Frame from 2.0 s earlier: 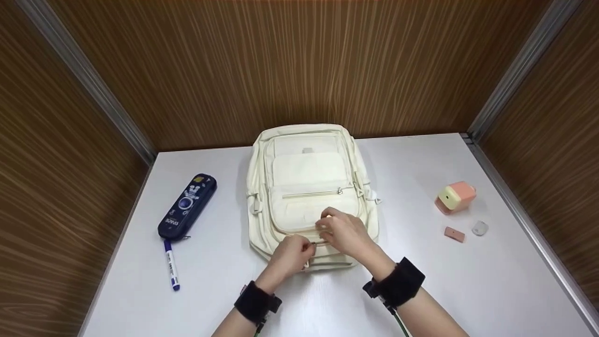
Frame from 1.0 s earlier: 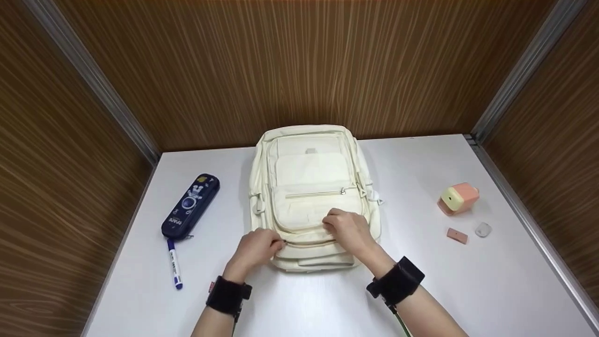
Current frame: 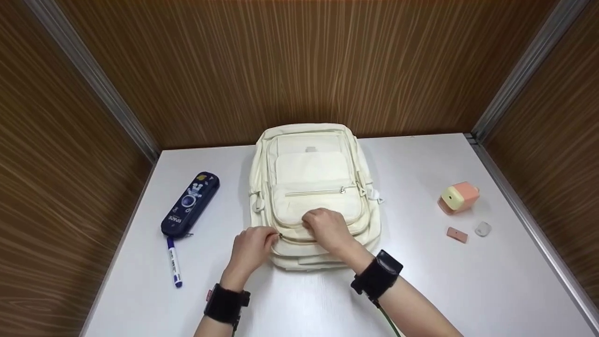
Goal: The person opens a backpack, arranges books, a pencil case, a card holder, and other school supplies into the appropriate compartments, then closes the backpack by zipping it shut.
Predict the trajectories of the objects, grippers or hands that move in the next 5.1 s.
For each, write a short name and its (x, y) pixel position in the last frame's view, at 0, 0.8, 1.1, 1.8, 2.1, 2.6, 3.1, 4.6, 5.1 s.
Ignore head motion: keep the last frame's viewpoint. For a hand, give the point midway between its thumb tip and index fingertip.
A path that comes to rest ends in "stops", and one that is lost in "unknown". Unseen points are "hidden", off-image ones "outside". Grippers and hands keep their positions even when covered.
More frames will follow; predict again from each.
left hand: (283, 233) (269, 218) (267, 211) (264, 194) (264, 190) (272, 184) (292, 218) (285, 179) (271, 189)
right hand: (309, 219) (309, 214) (309, 215) (309, 215) (310, 215) (310, 213) (309, 212) (358, 180) (355, 167)

